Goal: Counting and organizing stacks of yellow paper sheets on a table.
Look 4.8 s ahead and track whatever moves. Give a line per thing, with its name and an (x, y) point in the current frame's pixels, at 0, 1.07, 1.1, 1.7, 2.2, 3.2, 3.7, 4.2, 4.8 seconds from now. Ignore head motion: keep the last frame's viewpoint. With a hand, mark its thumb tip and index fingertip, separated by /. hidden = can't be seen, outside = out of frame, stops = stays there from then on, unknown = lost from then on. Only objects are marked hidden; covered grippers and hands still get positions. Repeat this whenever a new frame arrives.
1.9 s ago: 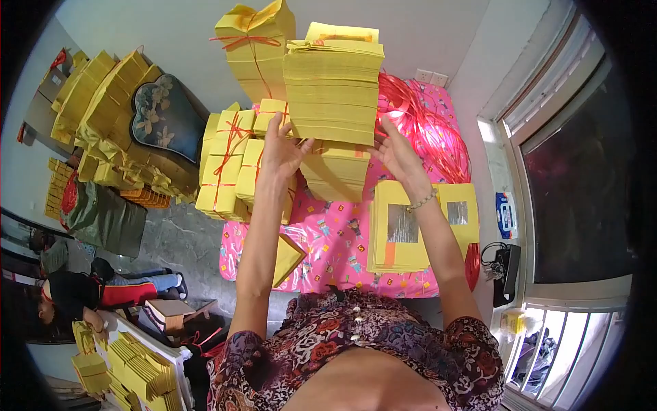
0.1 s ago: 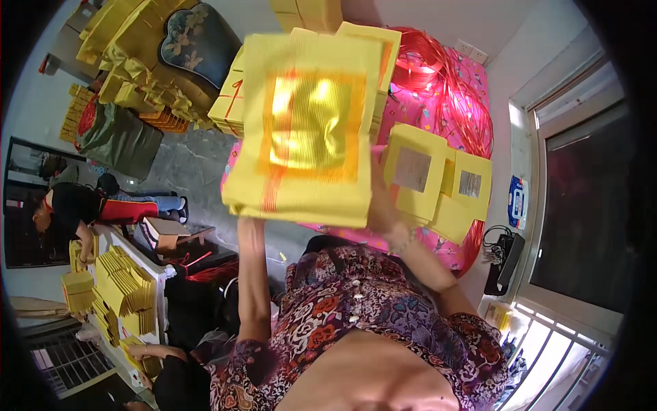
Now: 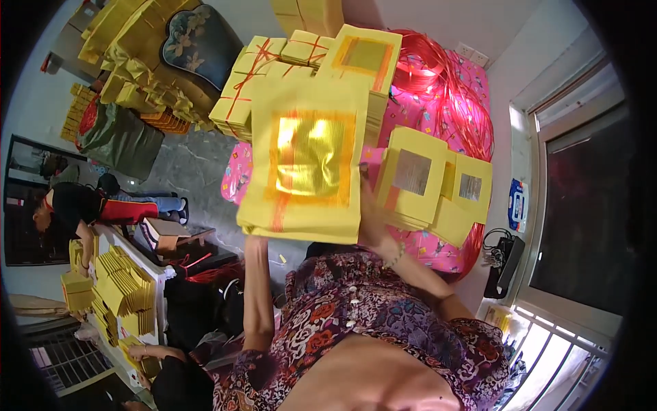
thick stack of yellow gold-foil paper: (306, 156) (347, 193) (347, 194) (354, 177) stops
left hand: (272, 192)/(271, 177) (308, 202)/(325, 199) (308, 201)/(325, 198) (313, 183)/(328, 182) (311, 185)/(324, 184) (327, 209)/(331, 189) (316, 206)/(328, 187) (322, 194)/(324, 181) (311, 201)/(324, 185)
right hand: (353, 191)/(347, 174) (372, 218)/(359, 215) (373, 218)/(359, 215) (374, 207)/(364, 205) (373, 218)/(367, 219) (347, 214)/(355, 197) (347, 211)/(356, 200) (346, 212)/(354, 195) (352, 209)/(359, 200)

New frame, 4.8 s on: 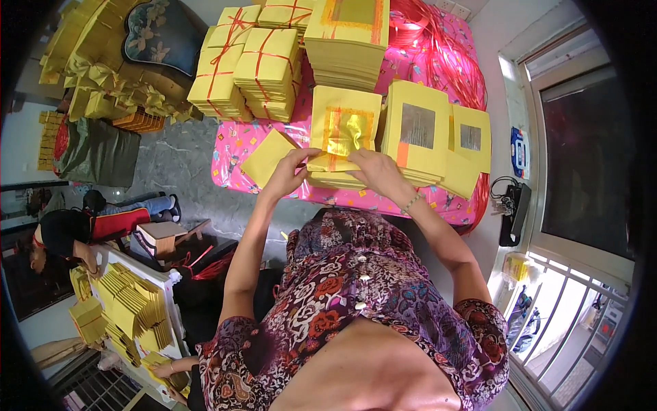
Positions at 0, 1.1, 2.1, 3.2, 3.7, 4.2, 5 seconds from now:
left hand: (307, 169)/(318, 151) (321, 172)/(320, 158) (318, 162)/(313, 153) (313, 164)/(308, 159) (311, 166)/(305, 160) (310, 162)/(304, 146) (315, 155)/(322, 142)
right hand: (352, 172)/(358, 161) (349, 169)/(352, 162) (366, 168)/(362, 160) (363, 162)/(363, 157) (362, 164)/(362, 157) (360, 165)/(361, 158) (374, 163)/(360, 143)

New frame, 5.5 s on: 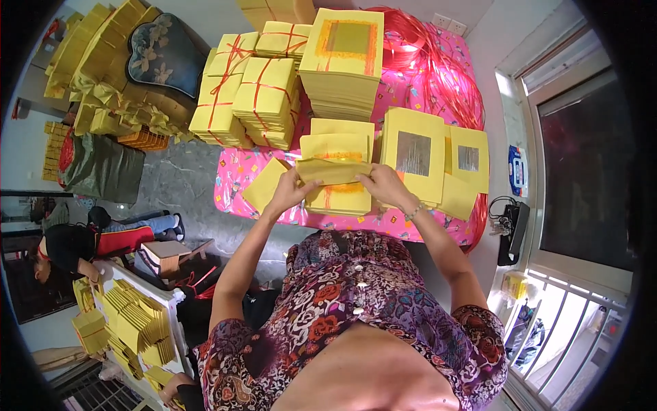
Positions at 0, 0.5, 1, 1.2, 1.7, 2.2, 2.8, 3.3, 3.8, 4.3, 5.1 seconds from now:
thin bunch of yellow paper sheets: (334, 161) (331, 157) (331, 158) (330, 161) (330, 157) (355, 142) (370, 166) (361, 170) (350, 180) (363, 171) (366, 178)
left hand: (319, 184)/(316, 170) (315, 170)/(314, 160) (319, 170)/(313, 155) (316, 168)/(298, 146) (314, 163)/(304, 149) (334, 165)/(324, 145) (361, 168)/(356, 147) (349, 173)/(347, 159) (341, 181)/(341, 169) (352, 166)/(354, 153) (349, 176)/(352, 155)
right hand: (359, 180)/(366, 177) (353, 175)/(360, 169) (350, 170)/(367, 170) (351, 171)/(366, 170) (352, 169)/(364, 155) (366, 162)/(368, 144) (377, 181)/(376, 161) (372, 178)/(371, 165) (361, 184)/(364, 170) (378, 170)/(372, 158) (393, 160)/(387, 157)

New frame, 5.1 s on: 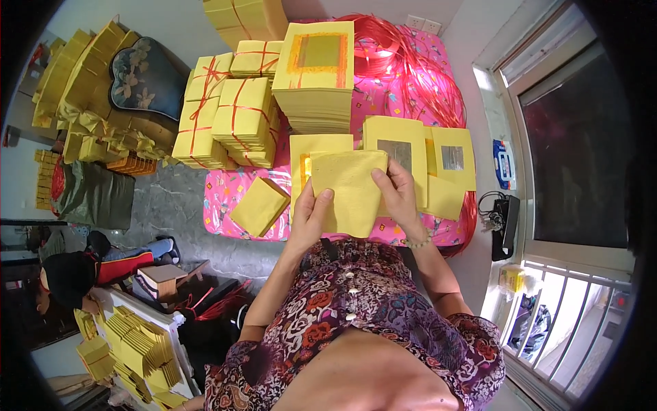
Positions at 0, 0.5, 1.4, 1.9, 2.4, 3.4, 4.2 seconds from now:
thin bunch of yellow paper sheets: (347, 191) (342, 195) (333, 174) (327, 169) (322, 164) (332, 183) (339, 196)
left hand: (330, 190)/(332, 169) (323, 192)/(326, 173) (319, 166)/(325, 157) (311, 163)/(315, 153) (307, 168)/(306, 155) (297, 175)/(292, 156) (311, 178)/(318, 170)
right hand: (372, 171)/(367, 168) (372, 163)/(375, 173) (352, 170)/(349, 182) (346, 186)/(347, 193) (350, 188)/(345, 185) (354, 180)/(359, 168) (368, 178)/(369, 173)

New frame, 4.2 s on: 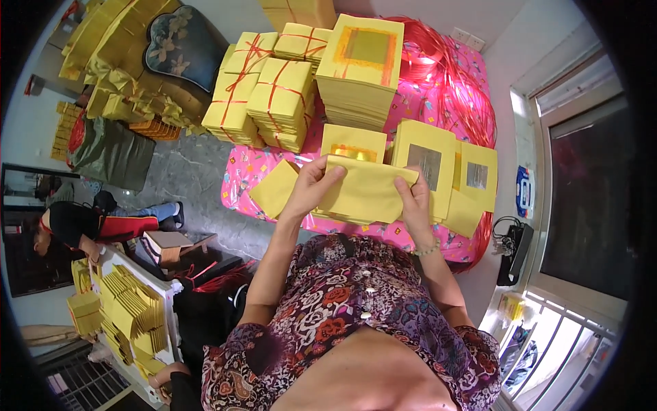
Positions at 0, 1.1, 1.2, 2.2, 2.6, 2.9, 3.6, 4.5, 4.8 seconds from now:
thin bunch of yellow paper sheets: (364, 191) (363, 187) (365, 189) (354, 201) (342, 199) (339, 193) (322, 203) (280, 212) (278, 190)
left hand: (341, 168)/(348, 162) (347, 179)/(348, 161) (348, 180)/(349, 162) (340, 183)/(342, 166) (323, 183)/(327, 169) (317, 182)/(321, 170) (311, 205)/(312, 191) (271, 223)/(267, 213) (267, 198)/(263, 190)
right hand: (395, 178)/(397, 174) (390, 177)/(392, 179) (390, 176)/(389, 177) (379, 188)/(374, 191) (368, 203)/(367, 209) (364, 208)/(365, 214) (347, 201)/(345, 200) (308, 225)/(304, 226) (335, 233)/(330, 234)

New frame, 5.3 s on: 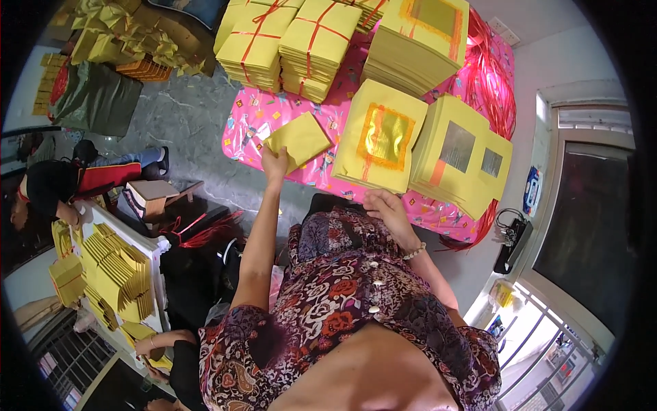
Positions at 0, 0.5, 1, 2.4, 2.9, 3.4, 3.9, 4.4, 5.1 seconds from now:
thin bunch of yellow paper sheets: hidden hidden hidden (386, 129) (385, 128) (385, 128) (387, 123) (377, 151) (372, 127)
left hand: (284, 146)/(273, 139) (283, 145)/(255, 140) (352, 171)/(339, 153) (357, 167)/(356, 164) (357, 166)/(355, 163) (357, 164)/(354, 159) (354, 149)/(372, 135) (348, 170)/(362, 161) (361, 137)/(360, 130)
right hand: (373, 197)/(366, 195) (386, 194)/(391, 182) (381, 187)/(384, 169) (385, 174)/(388, 174) (383, 175)/(387, 176) (384, 171)/(389, 171) (401, 156)/(399, 149) (396, 187)/(386, 161) (405, 156)/(427, 140)

